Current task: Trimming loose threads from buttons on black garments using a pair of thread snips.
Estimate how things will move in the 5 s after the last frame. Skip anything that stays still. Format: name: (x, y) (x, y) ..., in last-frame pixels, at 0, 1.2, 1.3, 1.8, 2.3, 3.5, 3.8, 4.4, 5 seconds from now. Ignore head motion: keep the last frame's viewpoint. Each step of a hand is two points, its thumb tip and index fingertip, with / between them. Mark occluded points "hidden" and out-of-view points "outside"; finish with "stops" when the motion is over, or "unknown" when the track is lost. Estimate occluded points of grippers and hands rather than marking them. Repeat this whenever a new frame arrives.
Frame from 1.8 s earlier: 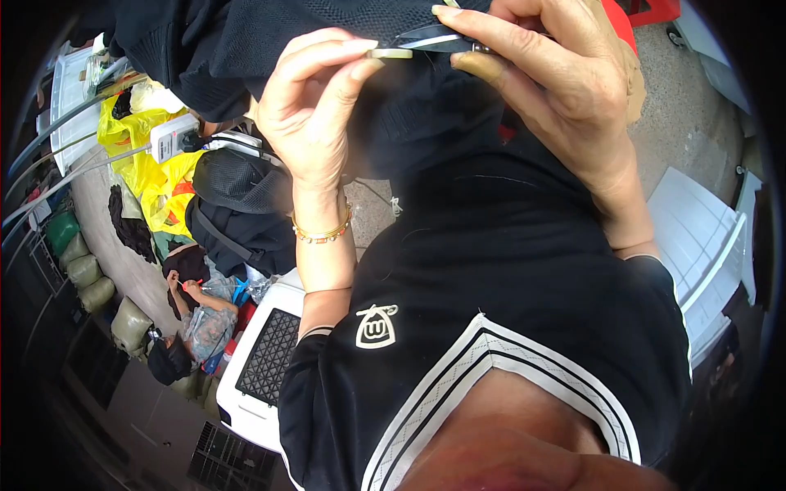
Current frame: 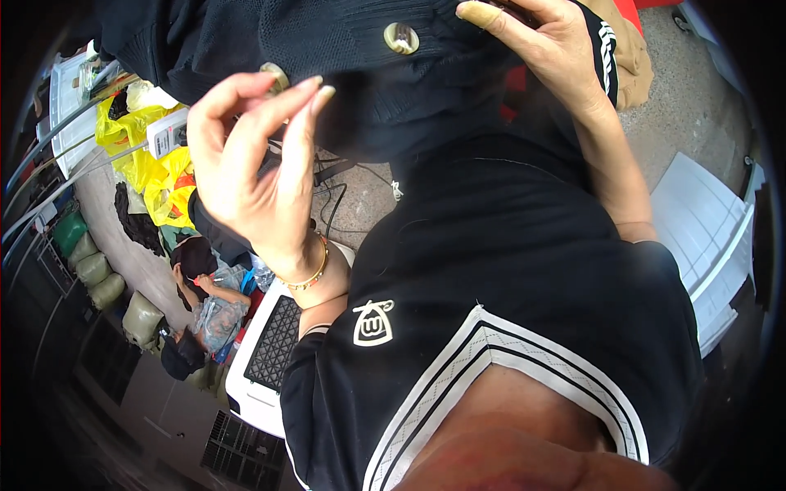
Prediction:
black knit cardigan with buttons: (344, 61) (196, 40) (196, 40) (328, 57) (359, 90) (350, 93) stops
metal thread snips: (516, 11) hidden hidden (469, 7) (438, 36) (407, 51) (405, 56) stops
left hand: (317, 95)/(302, 75) (430, 163)/(399, 155) (472, 148)/(441, 132) (334, 68)/(320, 45) (356, 76)/(336, 48) (351, 78)/(343, 64) (349, 77)/(341, 64) unknown
right hand: (466, 14)/outside (487, 16)/outside (490, 17)/outside (463, 23)/outside (430, 56)/(413, 14) (409, 64)/(389, 33) (407, 69)/(387, 39) (411, 67)/(387, 37) (406, 72)/(384, 41)

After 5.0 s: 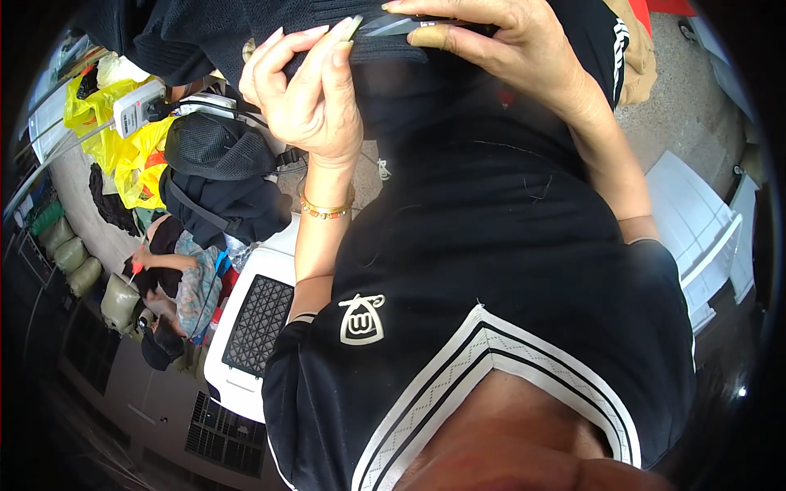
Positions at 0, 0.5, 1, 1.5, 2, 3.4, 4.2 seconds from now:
right hand: (420, 38)/outside (417, 34)/outside (408, 29)/outside (436, 32)/outside (431, 37)/outside (431, 37)/outside (424, 37)/(392, 1)

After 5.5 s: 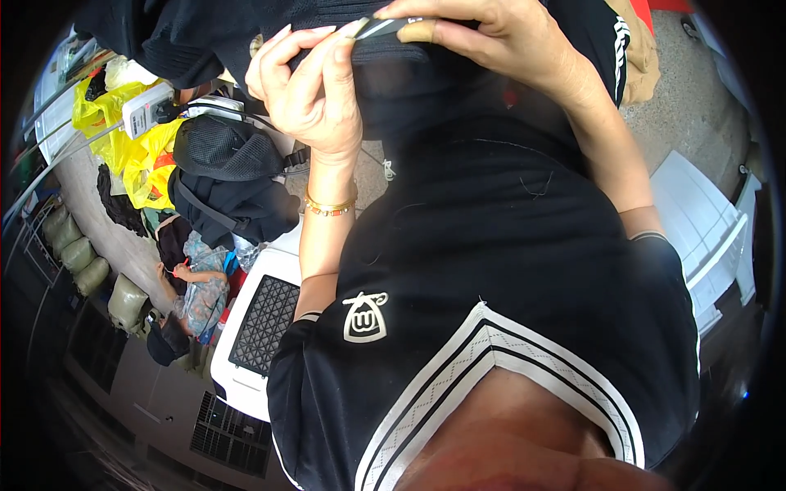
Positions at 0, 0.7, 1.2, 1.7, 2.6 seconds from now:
black knit cardigan with buttons: (366, 59) outside outside outside (266, 22)
left hand: (354, 41)/(348, 30) outside (356, 42)/(360, 4) (288, 29)/outside unknown

